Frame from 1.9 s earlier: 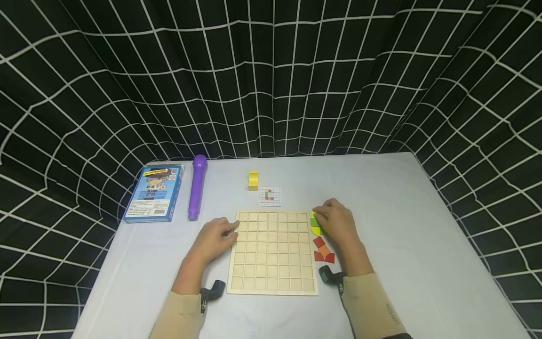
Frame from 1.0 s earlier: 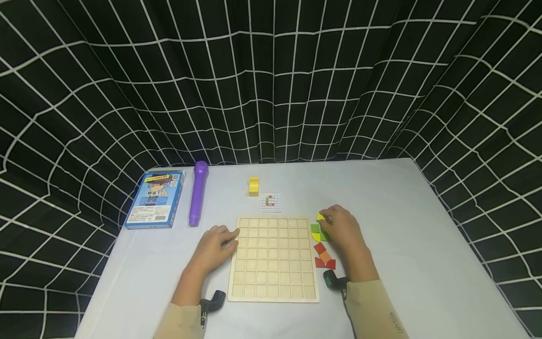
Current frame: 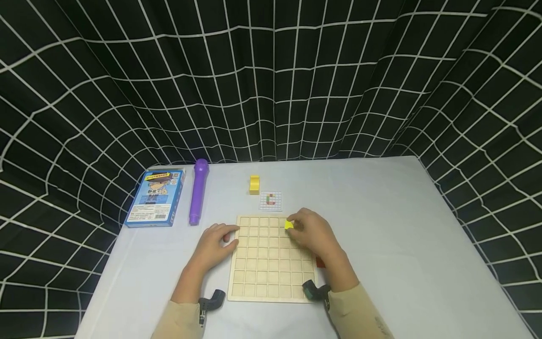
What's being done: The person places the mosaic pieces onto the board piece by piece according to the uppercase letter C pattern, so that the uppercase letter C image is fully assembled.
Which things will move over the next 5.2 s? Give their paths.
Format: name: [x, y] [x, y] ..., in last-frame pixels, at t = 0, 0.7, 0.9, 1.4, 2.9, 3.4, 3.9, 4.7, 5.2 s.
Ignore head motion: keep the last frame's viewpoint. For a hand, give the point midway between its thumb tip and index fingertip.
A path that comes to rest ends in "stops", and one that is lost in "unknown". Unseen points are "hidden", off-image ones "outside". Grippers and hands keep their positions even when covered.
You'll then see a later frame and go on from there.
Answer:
red square tile: hidden hidden hidden hidden [320, 239] [319, 239] [317, 228] [279, 226] [274, 231]
right hand: [294, 226] [289, 233] [288, 233] [305, 220] [329, 240] [327, 240] [325, 230] [285, 227] [281, 232]

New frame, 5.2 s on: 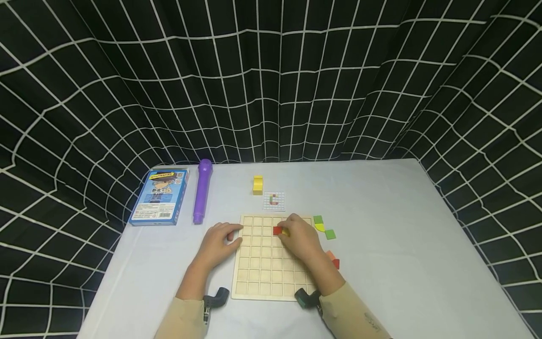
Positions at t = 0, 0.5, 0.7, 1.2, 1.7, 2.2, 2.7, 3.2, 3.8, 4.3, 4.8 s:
yellow quarter-circle tile: [320, 227] [320, 227] [320, 227] [320, 227] [320, 227] [320, 226] [312, 216] [286, 219] [269, 229] stops
right hand: [285, 231] [288, 230] [299, 224] [330, 223] [323, 228] [327, 228] [320, 216] [292, 220] [274, 230] [275, 232] [280, 227]

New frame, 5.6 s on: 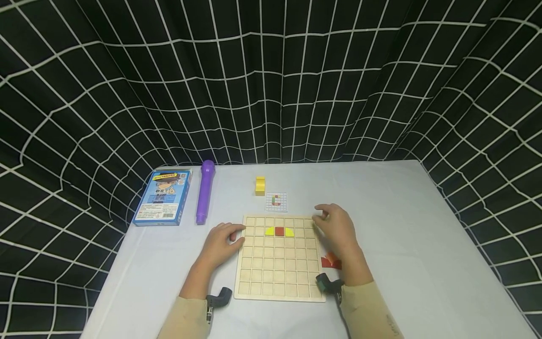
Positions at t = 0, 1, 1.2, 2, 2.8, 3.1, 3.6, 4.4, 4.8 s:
green square tile: [321, 218] [322, 215] [319, 211] [283, 228] [269, 243] stops
right hand: [321, 213] [330, 215] [328, 211] [290, 229] [276, 245] [275, 245] [279, 239] [324, 224] [337, 231]

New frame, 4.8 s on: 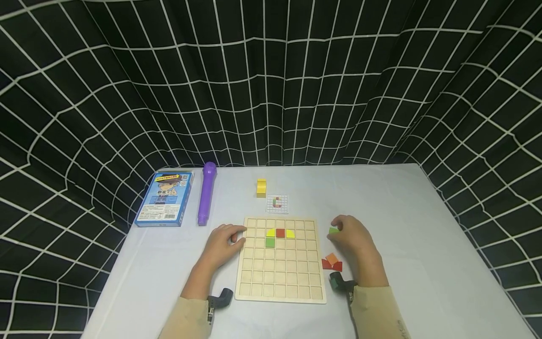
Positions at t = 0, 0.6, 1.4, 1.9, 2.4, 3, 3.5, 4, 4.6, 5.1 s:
green square tile: [334, 230] [325, 217] [281, 240] [271, 253] stops
red quarter-circle tile: [326, 265] [326, 265] [326, 265] [326, 265] [326, 265] [326, 265] [328, 263] [329, 261] [326, 253] [316, 249]
right hand: [337, 233] [329, 219] [284, 241] [275, 254] [275, 257] [283, 257] [330, 256] [339, 259] [330, 255] [317, 248]

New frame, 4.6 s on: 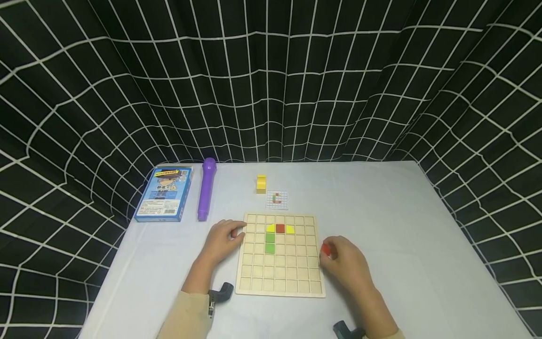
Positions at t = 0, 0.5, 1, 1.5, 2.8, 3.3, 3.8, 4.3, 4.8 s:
red quarter-circle tile: [326, 249] [316, 244] [322, 242] [310, 242] [270, 262] stops
orange square tile: [334, 253] [334, 253] [334, 253] [334, 253] [334, 253] [334, 253] [334, 253] [336, 251] [325, 246]
right hand: [329, 250] [317, 243] [324, 241] [313, 246] [275, 267] [276, 263] [306, 254] [342, 253] [330, 246]

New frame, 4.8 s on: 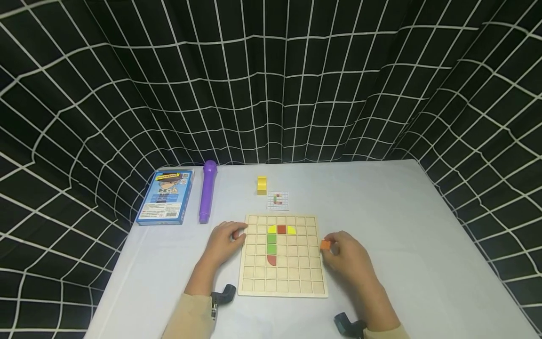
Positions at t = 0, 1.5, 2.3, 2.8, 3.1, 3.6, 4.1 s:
orange square tile: [326, 245] [282, 261] stops
red quarter-circle tile: [342, 262] [342, 262] [342, 260] [334, 259] [332, 257] [310, 255] [295, 263]
right hand: [331, 245] [291, 263] [346, 262] [340, 260] [339, 262] [314, 258] [299, 263]

